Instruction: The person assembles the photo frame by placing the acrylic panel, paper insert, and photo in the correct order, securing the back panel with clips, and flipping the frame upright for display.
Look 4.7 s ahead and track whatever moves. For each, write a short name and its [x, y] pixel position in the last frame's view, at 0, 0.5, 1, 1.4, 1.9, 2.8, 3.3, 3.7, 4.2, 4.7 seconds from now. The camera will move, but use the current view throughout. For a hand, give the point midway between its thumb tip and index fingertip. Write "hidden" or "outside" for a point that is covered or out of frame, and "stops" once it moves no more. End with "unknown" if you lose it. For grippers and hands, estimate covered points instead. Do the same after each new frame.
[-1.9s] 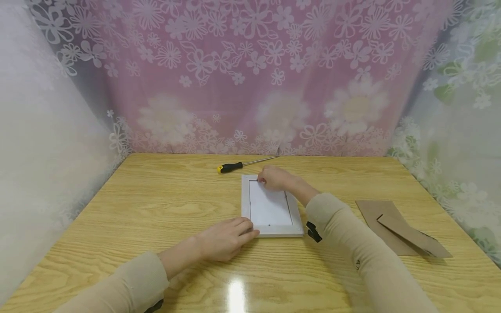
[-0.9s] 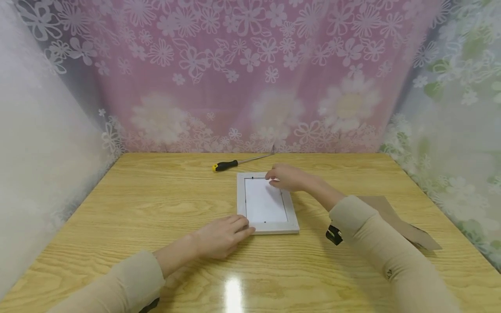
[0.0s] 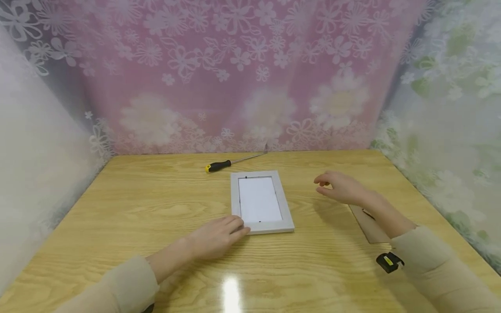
brown cardboard back panel with stand: [373, 219] [373, 219] [375, 216] [374, 216] [374, 217] [365, 207] [330, 204] [303, 209] [278, 214] [273, 221]
right hand: [321, 187] [358, 187] [369, 202] [370, 209] [367, 215] [357, 203] [325, 199] [298, 203] [275, 211] [268, 220]

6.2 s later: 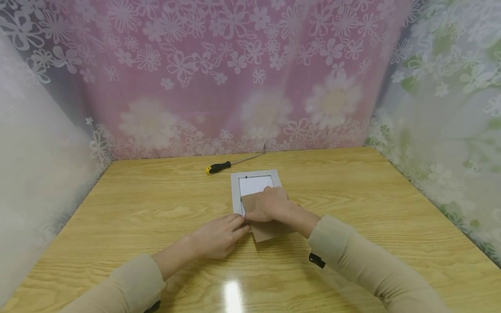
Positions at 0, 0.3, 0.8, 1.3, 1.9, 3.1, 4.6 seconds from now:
brown cardboard back panel with stand: [268, 214] [269, 214] [266, 214] [266, 213] [265, 213] [264, 207] [262, 201]
right hand: [261, 212] [263, 213] [279, 229] [274, 225] [270, 224] [266, 217] [264, 215]

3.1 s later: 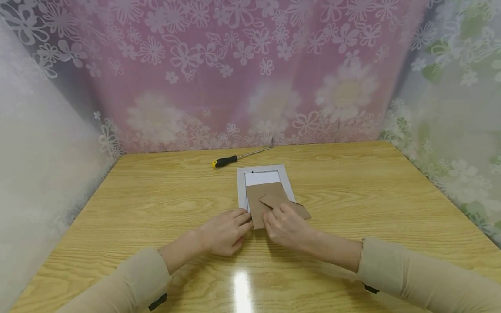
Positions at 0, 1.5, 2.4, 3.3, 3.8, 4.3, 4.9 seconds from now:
brown cardboard back panel with stand: [269, 205] [268, 199] [266, 194] stops

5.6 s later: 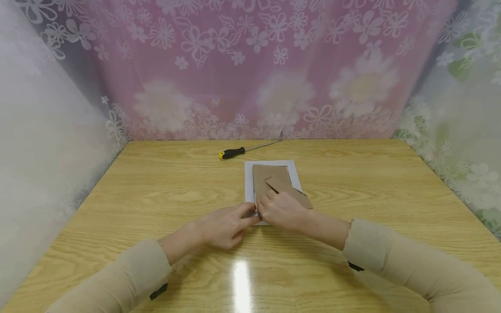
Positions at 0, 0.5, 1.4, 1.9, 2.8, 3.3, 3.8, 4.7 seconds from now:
brown cardboard back panel with stand: [274, 190] [275, 188] [273, 189] [276, 189] [273, 188] [272, 189] [273, 189] [277, 201]
right hand: [267, 204] [273, 200] [269, 197] [271, 201] [271, 202] [272, 205] [269, 206] [267, 217]

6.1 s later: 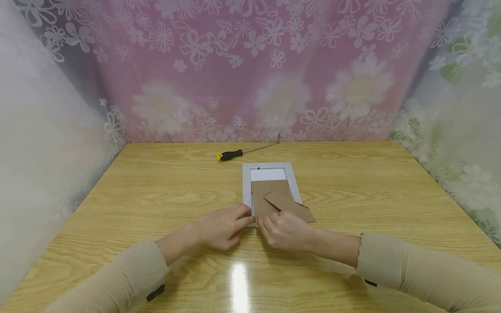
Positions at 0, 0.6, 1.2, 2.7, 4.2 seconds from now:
left hand: [254, 224] [254, 224] [252, 224] [255, 221] [252, 214]
right hand: [267, 222] [267, 224] [266, 220] [287, 212] [279, 219]

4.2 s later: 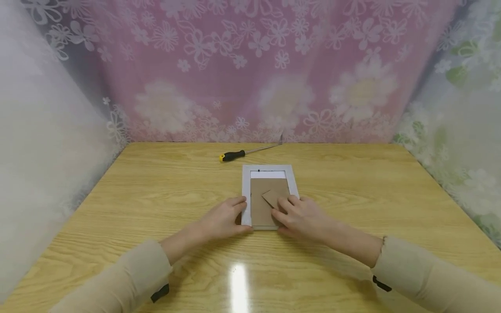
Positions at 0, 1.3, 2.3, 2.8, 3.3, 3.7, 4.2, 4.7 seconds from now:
right hand: [282, 221] [283, 216] [283, 212] [281, 211] [285, 210] [286, 206] [298, 183] [276, 155]

